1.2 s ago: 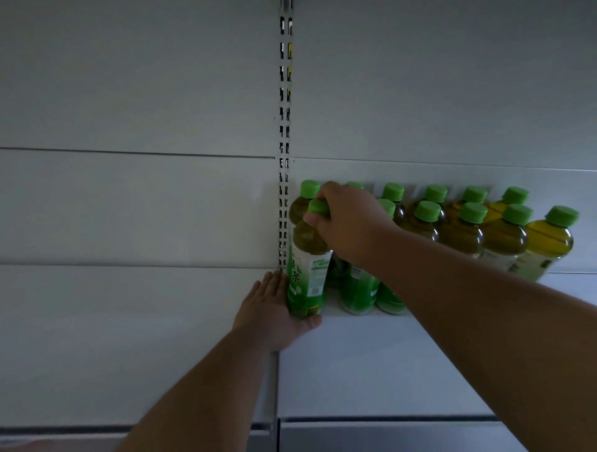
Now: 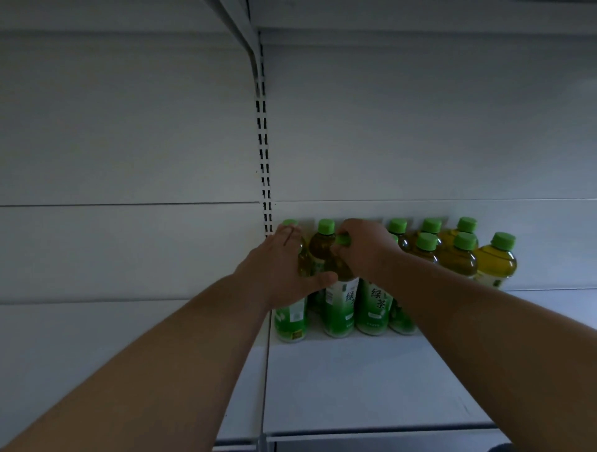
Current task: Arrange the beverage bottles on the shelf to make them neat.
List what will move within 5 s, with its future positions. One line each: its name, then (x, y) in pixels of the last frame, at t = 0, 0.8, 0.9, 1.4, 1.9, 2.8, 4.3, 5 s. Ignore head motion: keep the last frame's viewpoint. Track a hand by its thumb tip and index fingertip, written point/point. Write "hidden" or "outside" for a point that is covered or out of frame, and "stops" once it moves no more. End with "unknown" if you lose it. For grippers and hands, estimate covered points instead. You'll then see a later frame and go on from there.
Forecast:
green tea bottle: (376, 296) (389, 283) (389, 283) (387, 283) (372, 288) (377, 299) stops
green tea bottle: (422, 256) (422, 256) (422, 256) (422, 256) (422, 256) (416, 286) (404, 293) (404, 293)
green tea bottle: (492, 267) (492, 267) (492, 267) (492, 267) (492, 267) (492, 267) (492, 267) (489, 283)
left hand: (336, 277)/(298, 223) (353, 240)/(333, 207) (357, 227)/(336, 204) (358, 229)/(334, 208) (350, 231)/(335, 208) (389, 232)/(373, 209) (446, 254)/(407, 211) (482, 244)/(441, 212)
right hand: (336, 242)/(339, 238) (370, 235)/(370, 225) (362, 245)/(362, 239) (376, 243)/(376, 238) (356, 246)/(365, 240) (400, 247)/(402, 238) (456, 238)/(455, 223) (478, 245)/(484, 238)

